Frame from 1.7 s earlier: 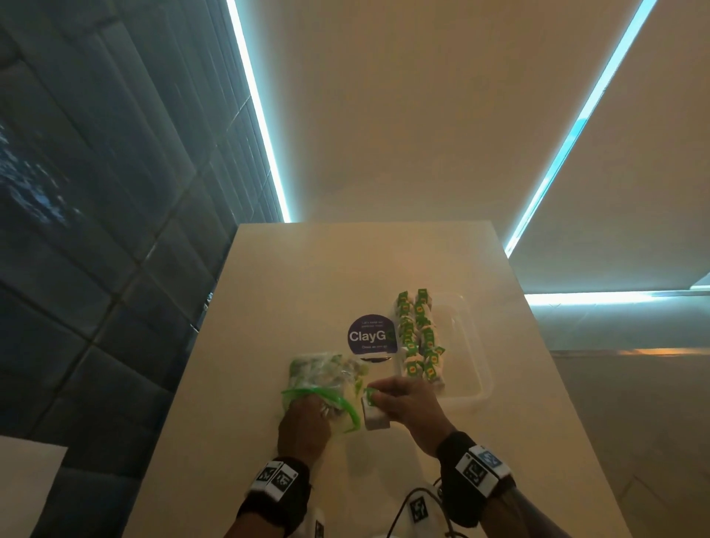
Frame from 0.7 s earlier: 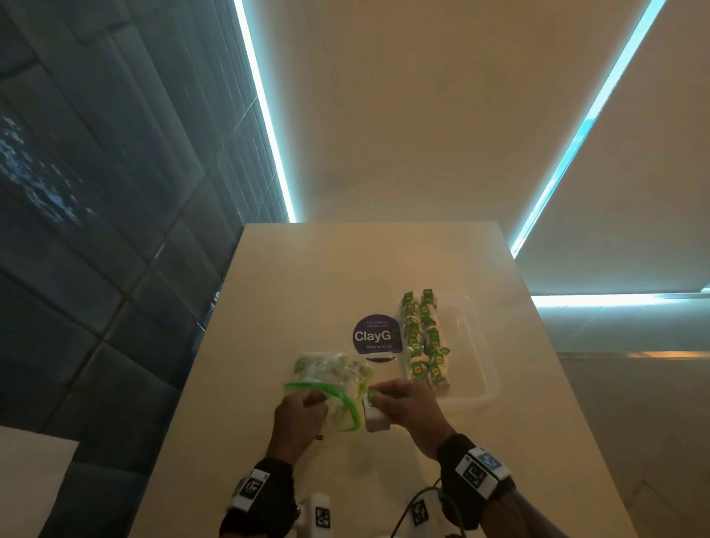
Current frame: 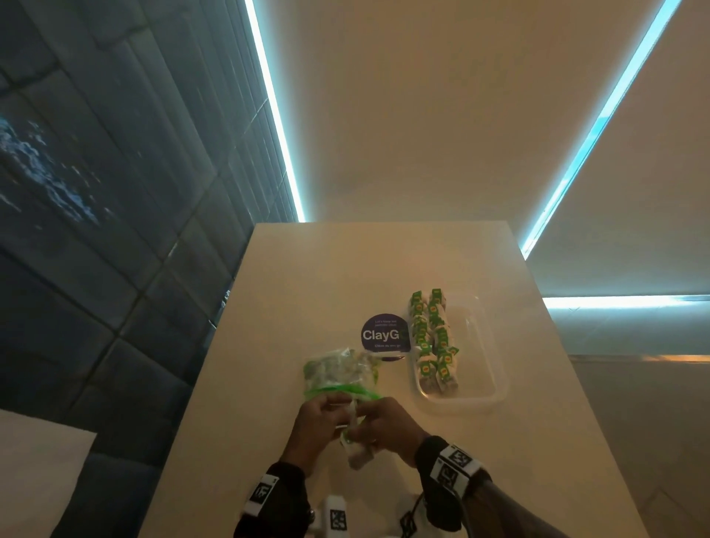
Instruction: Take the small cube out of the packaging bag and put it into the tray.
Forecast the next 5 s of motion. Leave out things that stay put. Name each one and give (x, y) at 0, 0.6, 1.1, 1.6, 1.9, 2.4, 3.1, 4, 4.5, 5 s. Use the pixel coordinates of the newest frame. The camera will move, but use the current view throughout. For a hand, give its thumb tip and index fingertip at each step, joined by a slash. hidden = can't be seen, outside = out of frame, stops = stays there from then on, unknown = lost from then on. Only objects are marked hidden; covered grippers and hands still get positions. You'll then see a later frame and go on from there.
small white cube packet with green label: (357, 441) (366, 433) (371, 435) (362, 430) (363, 413) (362, 398) (379, 381) (394, 395) (366, 393) (377, 385)
left hand: (348, 410)/(351, 401) (357, 406)/(356, 399) (363, 408)/(368, 394) (340, 404)/(342, 399) (338, 398)/(334, 392) (351, 390)/(352, 380) (351, 383)/(362, 394) (346, 398)/(345, 410) (350, 385)/(350, 377) (382, 379)/(381, 378)
right hand: (353, 434)/(343, 424) (364, 421)/(356, 413) (365, 421)/(356, 413) (361, 420)/(357, 411) (366, 402)/(367, 399) (365, 386)/(363, 388) (382, 371)/(378, 373) (393, 386)/(391, 390) (366, 387)/(366, 388) (379, 371)/(383, 376)

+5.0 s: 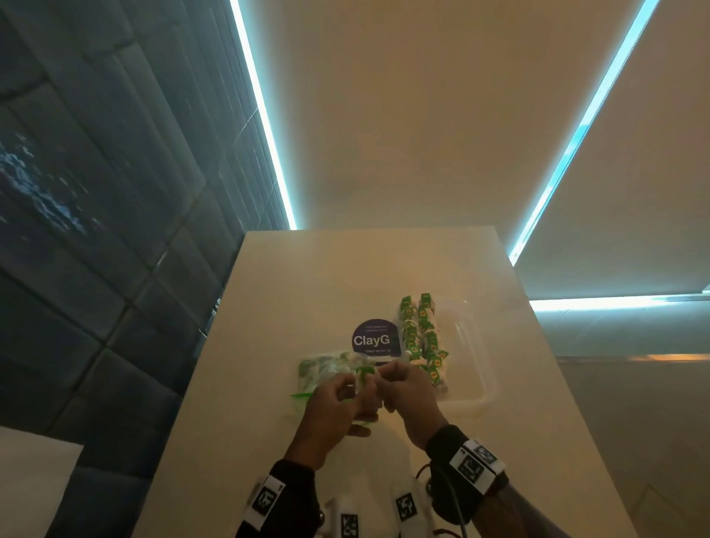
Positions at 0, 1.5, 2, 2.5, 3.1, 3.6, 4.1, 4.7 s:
clear zip bag with green seal: (327, 374) (327, 374) (327, 374) (327, 374) (327, 374) (332, 377) (333, 379) (335, 387)
small white cube packet with green label: (367, 389) (448, 307) stops
left hand: (372, 384)/(371, 382) (343, 416)/(346, 410) (351, 416)/(352, 414) (348, 422)/(350, 417) (334, 414)/(343, 416) (349, 432)/(361, 432) (363, 393)/(356, 363) (354, 416)/(362, 407)
right hand: (369, 376)/(373, 381) (446, 299)/(451, 305) (442, 302)/(445, 311) (433, 309)/(444, 317) (422, 305)/(422, 304) (367, 399)/(359, 385) (367, 395)/(366, 391) (374, 391)/(370, 388)

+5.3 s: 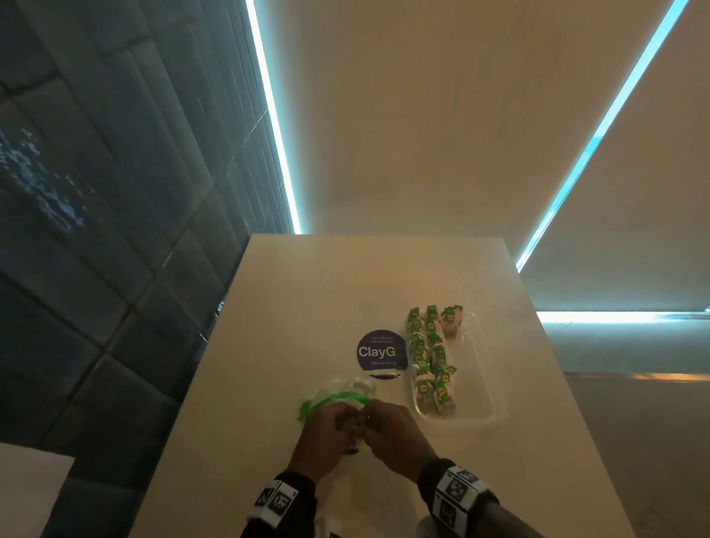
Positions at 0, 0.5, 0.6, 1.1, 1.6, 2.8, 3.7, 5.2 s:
small white cube packet with green label: (357, 423) (364, 422) (366, 425) (369, 425) (376, 416) (371, 411) (384, 407) (372, 422)
left hand: (359, 427)/(364, 418) (366, 433)/(366, 426) (364, 424)/(364, 426) (354, 430)/(358, 423) (349, 446)/(342, 414) (354, 418)/(359, 410) (337, 418)/(341, 431) (347, 394)/(347, 399)
right hand: (360, 424)/(356, 417) (362, 410)/(370, 416) (363, 407)/(371, 415) (368, 418)/(372, 416) (381, 399)/(377, 400) (373, 399)/(373, 402) (387, 393)/(380, 395) (372, 404)/(372, 412)

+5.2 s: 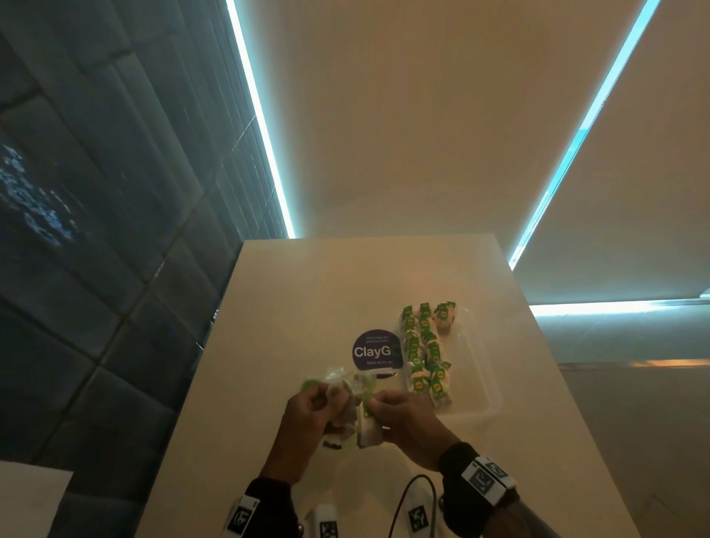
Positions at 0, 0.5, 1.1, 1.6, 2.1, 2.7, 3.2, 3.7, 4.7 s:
small white cube packet with green label: (368, 422) (374, 408) (366, 407) (365, 402) (368, 403) (368, 402) (364, 398) (365, 399) (429, 328)
left hand: (342, 395)/(343, 399) (341, 404)/(348, 404) (348, 391)/(353, 393) (339, 385)/(345, 385) (349, 388)/(356, 390) (353, 395)/(362, 395) (360, 392)/(360, 391) (360, 391)/(363, 382) (371, 391)/(373, 385)
right hand: (368, 404)/(368, 411) (371, 391)/(369, 400) (368, 390)/(357, 396) (373, 386)/(360, 391) (373, 384)/(361, 391) (370, 387)/(367, 389) (368, 385)/(365, 379) (374, 383)/(364, 385) (431, 316)/(431, 319)

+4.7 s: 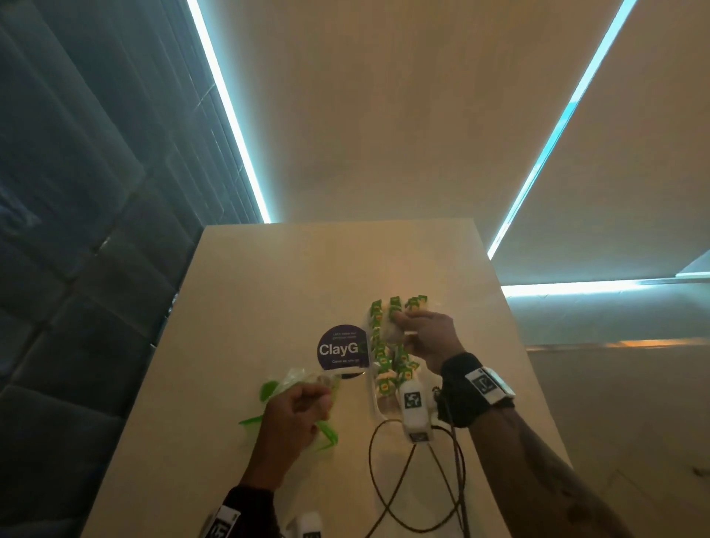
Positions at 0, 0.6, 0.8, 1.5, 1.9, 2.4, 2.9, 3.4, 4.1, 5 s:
clear zip bag with green seal: (295, 397) (295, 397) (295, 397) (295, 397) (295, 397) (295, 399) (290, 409) (293, 412) (301, 410) (292, 404)
small white cube packet with green label: (394, 327) (384, 438) (411, 464) (420, 318) (414, 320) (415, 322) (412, 328) stops
left hand: (327, 401)/(329, 394) (272, 327)/(275, 319) (257, 343)/(259, 337) (306, 436)/(307, 441) (309, 435)/(309, 437) (299, 431)/(308, 437) (314, 423)/(308, 422) (320, 432)/(311, 434) (314, 434)/(311, 438) (318, 440)/(301, 430)
right hand: (395, 315)/(397, 318) (383, 420)/(382, 426) (403, 447)/(407, 452) (417, 311)/(422, 313) (412, 320)/(417, 321) (412, 329)/(426, 331) (323, 414)/(322, 409) (328, 420)/(326, 421) (342, 420)/(340, 425) (314, 457)/(323, 424)

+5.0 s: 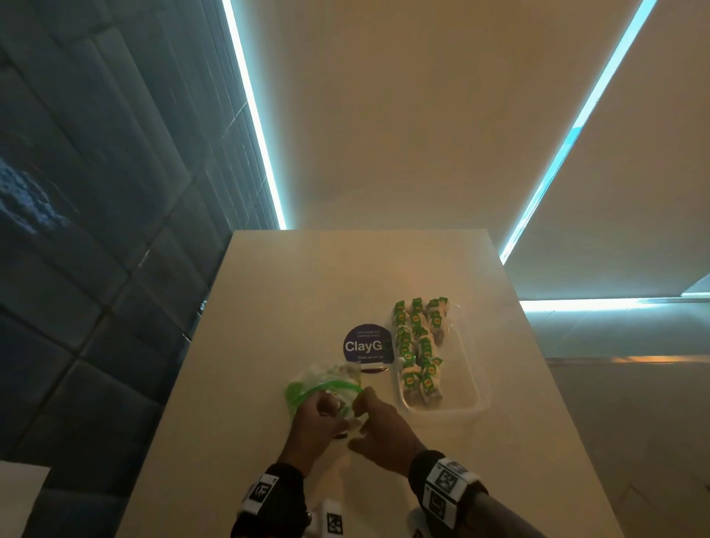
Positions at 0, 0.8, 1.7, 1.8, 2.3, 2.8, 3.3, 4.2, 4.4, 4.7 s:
small white cube packet with green label: (343, 409) (350, 421) (376, 415) (377, 414) (374, 413) (375, 411) (385, 412) (378, 403) (386, 404) (388, 409)
left hand: (351, 425)/(335, 414) (356, 433)/(345, 409) (369, 425)/(370, 422) (366, 423)/(365, 426) (344, 405)/(343, 406) (356, 392)/(369, 403) (357, 404)/(356, 399) (364, 415)/(365, 422) (350, 428)/(350, 402) (357, 449)/(344, 428)
right hand: (348, 440)/(355, 410) (347, 429)/(354, 423) (379, 418)/(375, 417) (381, 415)/(377, 414) (376, 415)/(375, 413) (376, 408)/(371, 409) (384, 409)/(383, 403) (379, 394)/(376, 401) (386, 393)/(385, 400) (389, 396)/(388, 405)

